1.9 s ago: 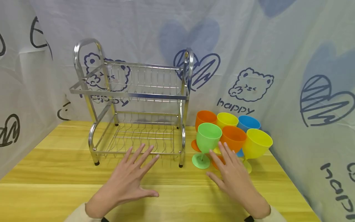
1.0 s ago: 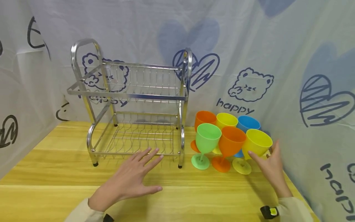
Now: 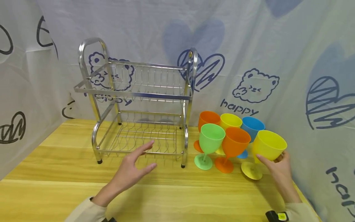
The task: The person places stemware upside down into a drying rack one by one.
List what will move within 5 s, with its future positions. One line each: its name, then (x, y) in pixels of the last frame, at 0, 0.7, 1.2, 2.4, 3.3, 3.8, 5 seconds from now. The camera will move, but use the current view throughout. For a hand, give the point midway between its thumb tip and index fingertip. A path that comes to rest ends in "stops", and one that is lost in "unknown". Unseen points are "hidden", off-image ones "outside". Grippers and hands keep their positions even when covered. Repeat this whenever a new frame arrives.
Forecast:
yellow plastic goblet: (265, 152) (257, 155) (240, 156) (202, 158) (201, 160) (196, 144) (192, 135)
left hand: (155, 150) (155, 147) (162, 146) (186, 152) (185, 156) (172, 142) (167, 136)
right hand: (262, 148) (254, 149) (235, 149) (196, 155) (192, 158) (200, 154) (191, 134)

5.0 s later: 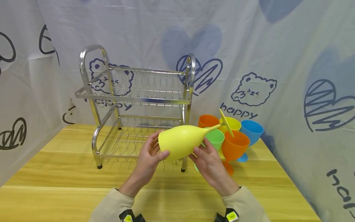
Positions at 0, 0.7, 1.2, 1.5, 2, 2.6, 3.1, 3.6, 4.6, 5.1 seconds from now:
yellow plastic goblet: (191, 138) (201, 137) (207, 138) (209, 139) (204, 137) (179, 106) (151, 76) (133, 63) (115, 65) (112, 76)
left hand: (167, 140) (143, 126) (93, 84) (82, 80) (92, 87) stops
right hand: (190, 137) (198, 138) (205, 138) (207, 138) (202, 137) (180, 106) (155, 79) (137, 66) (120, 67) (117, 76)

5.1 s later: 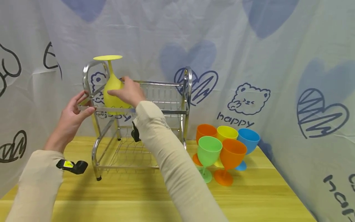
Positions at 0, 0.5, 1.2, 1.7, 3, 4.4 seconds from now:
left hand: (94, 99) (93, 100) (93, 101) (93, 103) (120, 134) (150, 152)
right hand: (118, 87) (120, 92) (126, 80) (138, 78) (223, 127) (237, 147)

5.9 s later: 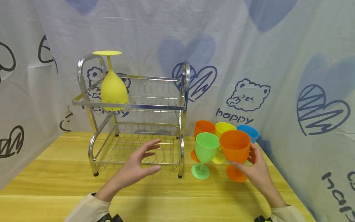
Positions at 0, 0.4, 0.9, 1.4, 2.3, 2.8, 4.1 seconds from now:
orange plastic goblet: (236, 154) (224, 154) (214, 158) (211, 164) (208, 152) (203, 143) (209, 144)
left hand: (161, 150) (173, 150) (187, 152) (196, 159) (185, 149) (176, 145) (156, 138)
right hand: (234, 148) (222, 150) (210, 155) (204, 162) (207, 159) (211, 146) (205, 143)

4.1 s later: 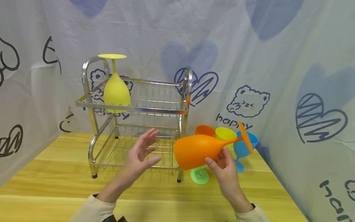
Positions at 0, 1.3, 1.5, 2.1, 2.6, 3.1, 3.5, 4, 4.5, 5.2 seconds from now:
orange plastic goblet: (210, 148) (204, 103) (196, 98) (171, 84) (152, 76) (142, 78) (143, 80) (142, 88) (143, 89) (145, 89)
left hand: (158, 140) (91, 94) (93, 95) (95, 94) (94, 94) (94, 95) (94, 94) (93, 94) (93, 94) (94, 97)
right hand: (206, 147) (200, 105) (193, 99) (170, 86) (152, 80) (143, 78) (144, 81) (143, 89) (146, 89) (138, 74)

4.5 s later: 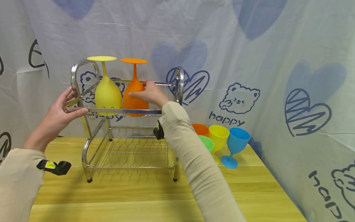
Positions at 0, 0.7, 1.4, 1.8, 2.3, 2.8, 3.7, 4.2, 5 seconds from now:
green plastic goblet: (207, 146) (207, 146) (207, 146) (207, 146) (207, 146) (207, 146) (200, 156) (198, 157) (197, 159)
left hand: (84, 98) (85, 100) (76, 107) (84, 116) (122, 138) (141, 149) (146, 152) (152, 146) (179, 150)
right hand: (138, 90) (129, 76) (177, 110) (198, 124) (208, 138) (204, 148) (199, 152) (198, 153) (191, 155)

